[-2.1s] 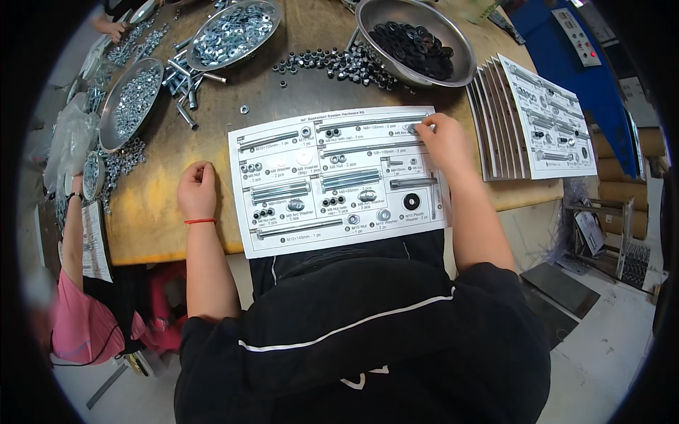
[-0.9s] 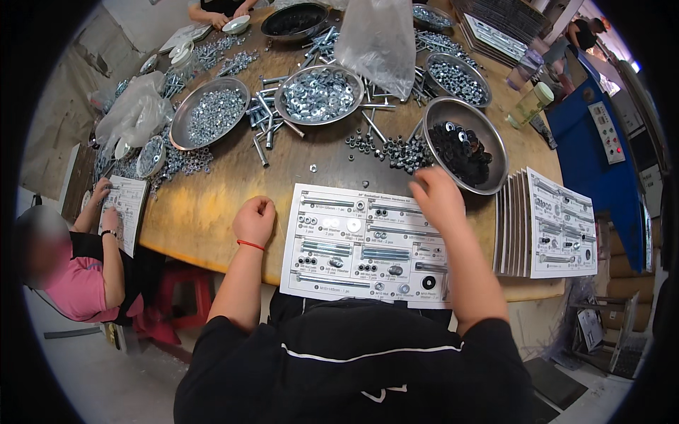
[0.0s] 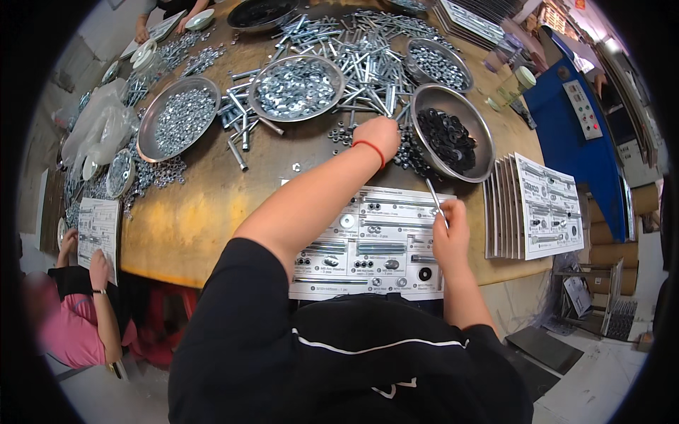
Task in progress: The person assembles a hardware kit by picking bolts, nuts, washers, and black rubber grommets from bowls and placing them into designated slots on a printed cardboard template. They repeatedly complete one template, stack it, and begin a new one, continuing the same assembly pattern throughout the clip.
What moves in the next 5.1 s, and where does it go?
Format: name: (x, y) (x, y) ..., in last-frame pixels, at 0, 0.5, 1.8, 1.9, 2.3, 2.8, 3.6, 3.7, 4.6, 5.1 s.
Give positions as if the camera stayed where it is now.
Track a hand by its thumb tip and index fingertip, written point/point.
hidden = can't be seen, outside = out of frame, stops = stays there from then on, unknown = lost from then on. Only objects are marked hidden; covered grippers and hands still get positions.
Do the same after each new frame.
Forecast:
long steel bolts: (436, 201) (466, 229) (404, 233) (406, 233) (413, 234) (416, 232) (371, 147) (357, 126) hidden hidden
left hand: (395, 136)/(388, 136) (388, 132)/(374, 135) (378, 253)/(377, 251) (384, 253)/(384, 252) (391, 251)/(390, 252) (392, 251)/(391, 251) (360, 155)/(351, 155) (347, 136)/(339, 134) (270, 215)/(259, 202) (278, 231)/(269, 220)
right hand: (440, 215)/(442, 204) (466, 229)/(465, 223) (413, 223)/(402, 214) (415, 218)/(404, 210) (424, 219)/(412, 210) (430, 219)/(418, 212) (471, 222)/(466, 215) (469, 229)/(465, 222) (434, 211)/(440, 207) (453, 261)/(458, 246)

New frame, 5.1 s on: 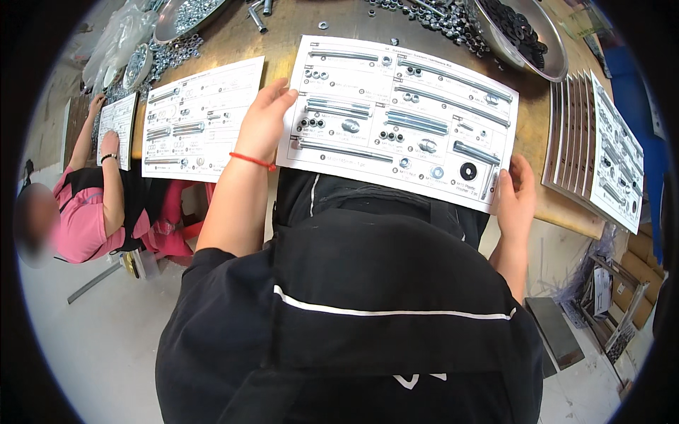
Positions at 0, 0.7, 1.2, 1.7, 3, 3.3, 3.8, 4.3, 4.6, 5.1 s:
printed cardboard hardware template: (397, 120) (394, 122) (490, 124) (606, 167) (619, 155) stops
printed cardboard hardware template: (197, 124) (197, 124) (197, 124) (197, 124) (197, 124) (197, 124) (213, 121) (285, 115) (368, 114) (408, 121)
left hand: (290, 91)/(286, 84) (275, 94)/(285, 79) (307, 32)/(337, 15) (591, 108)/(586, 95) (452, 55)/(457, 44) (193, 100)/(176, 95) (152, 153)/(159, 155) (192, 155)/(195, 157) (262, 150)/(258, 153) (271, 54)/(263, 62)
right hand: (504, 171)/(513, 156) (524, 174)/(530, 159) (608, 209)/(617, 187) (654, 222)/(655, 220) unknown

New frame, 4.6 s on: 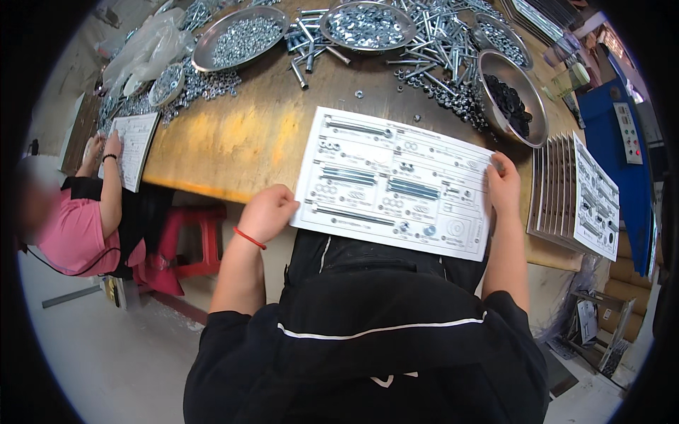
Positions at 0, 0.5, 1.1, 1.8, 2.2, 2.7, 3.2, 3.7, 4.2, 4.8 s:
printed cardboard hardware template: (395, 182) (418, 188) stops
short thick steel bolt: hidden hidden (320, 76) (496, 200) (479, 219) (485, 216) stops
left hand: (295, 204)/(290, 207) (314, 113)/(301, 118) (312, 98)/(312, 107) (404, 198)/(403, 182) (313, 154)/(308, 152) (305, 154)/(300, 156) (308, 154)/(305, 158) (306, 151)/(302, 154) (304, 150)/(299, 150) (349, 178)/(337, 155)
right hand: (488, 167)/(493, 155) (514, 197)/(514, 190) (509, 190)/(507, 187) (493, 211)/(495, 200) (484, 223)/(488, 214) (520, 151)/(525, 141) (504, 113)/(502, 109) (493, 228)/(490, 216) (478, 243)/(486, 230) (502, 235)/(505, 227)

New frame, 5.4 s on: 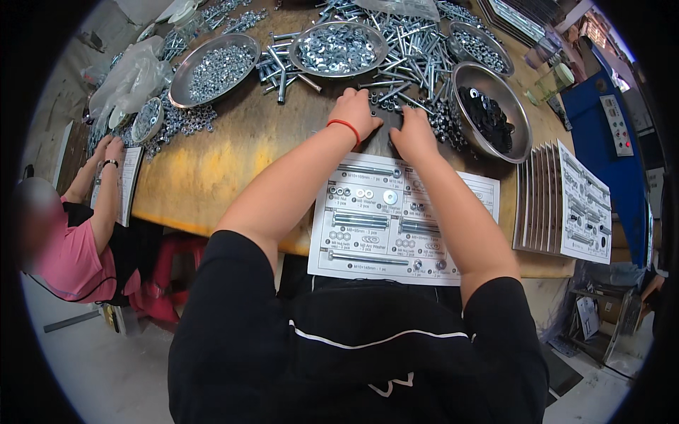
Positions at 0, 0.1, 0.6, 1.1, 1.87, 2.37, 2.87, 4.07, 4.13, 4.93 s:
three lock nuts: hidden hidden (369, 120) (373, 121) (349, 235) (342, 235) stops
three lock nuts: hidden hidden (399, 126) (402, 124) (409, 149) (400, 240) stops
two lock nuts: hidden hidden hidden hidden hidden hidden hidden (397, 130) (394, 130) (418, 182)
left hand: (377, 122)/(364, 96) (381, 115)/(372, 96) (369, 129)/(373, 119) (371, 129)/(373, 122) (344, 238)/(350, 232) (338, 234)/(342, 224) (290, 205)/(283, 195) (290, 204)/(287, 203) stops
right hand: (395, 131)/(404, 115) (391, 119)/(399, 106) (395, 130)/(398, 126) (398, 130)/(398, 122) (413, 153)/(411, 143) (404, 246)/(401, 237) (413, 159)/(410, 149) (398, 135)/(396, 123) (396, 133)/(394, 123) (451, 189)/(450, 176)

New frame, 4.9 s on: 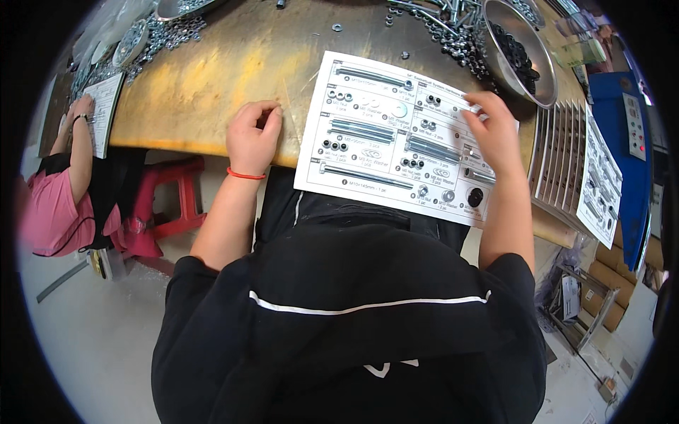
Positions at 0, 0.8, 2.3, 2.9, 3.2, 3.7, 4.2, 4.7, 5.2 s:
pair of long steel bolts: hidden hidden (485, 104) (471, 105) stops
pair of long steel bolts: hidden hidden hidden hidden hidden hidden (464, 4) (522, 85) (478, 141)
left hand: (280, 111)/(278, 106) (317, 114)/(308, 95) (454, 95)/(448, 90) (434, 93)/(431, 93) (432, 94)/(429, 92) (468, 24)/(462, 11) (471, 14)/(466, 6) (521, 93)/(525, 85) (472, 80)/(474, 73)
right hand: (469, 115)/(469, 101) (505, 176)/(503, 172) (507, 126)/(507, 119) (496, 127)/(496, 121) (493, 127)/(494, 121) (506, 121)/(506, 119) (509, 120)/(508, 119) (537, 102)/(540, 91) (502, 156)/(502, 149)

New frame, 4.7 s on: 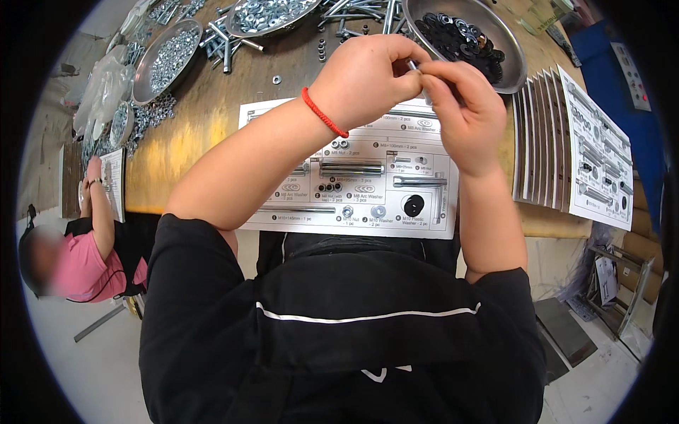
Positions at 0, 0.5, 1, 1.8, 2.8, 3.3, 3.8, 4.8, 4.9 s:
printed cardboard hardware template: (348, 170) (348, 170) (348, 170) (348, 170) (344, 165) (345, 166) (341, 167) (315, 161) (315, 161)
pair of long steel bolts: (414, 67) (421, 143) (405, 141) (396, 139) (381, 138) stops
left hand: (416, 78)/(421, 64) (354, 90)/(355, 81) (373, 142)/(371, 136) (351, 132)/(351, 119) (235, 160)/(230, 152) (231, 157)/(226, 150) (249, 152)/(242, 139) (236, 95)/(237, 93) (235, 95)/(236, 93)
right hand: (429, 80)/(428, 64) (452, 152)/(449, 144) (444, 148)/(444, 142) (440, 154)/(439, 147) (445, 144)/(446, 139) (428, 161)/(427, 153) (462, 150)/(466, 138) (328, 55)/(324, 40) (314, 46)/(309, 32)

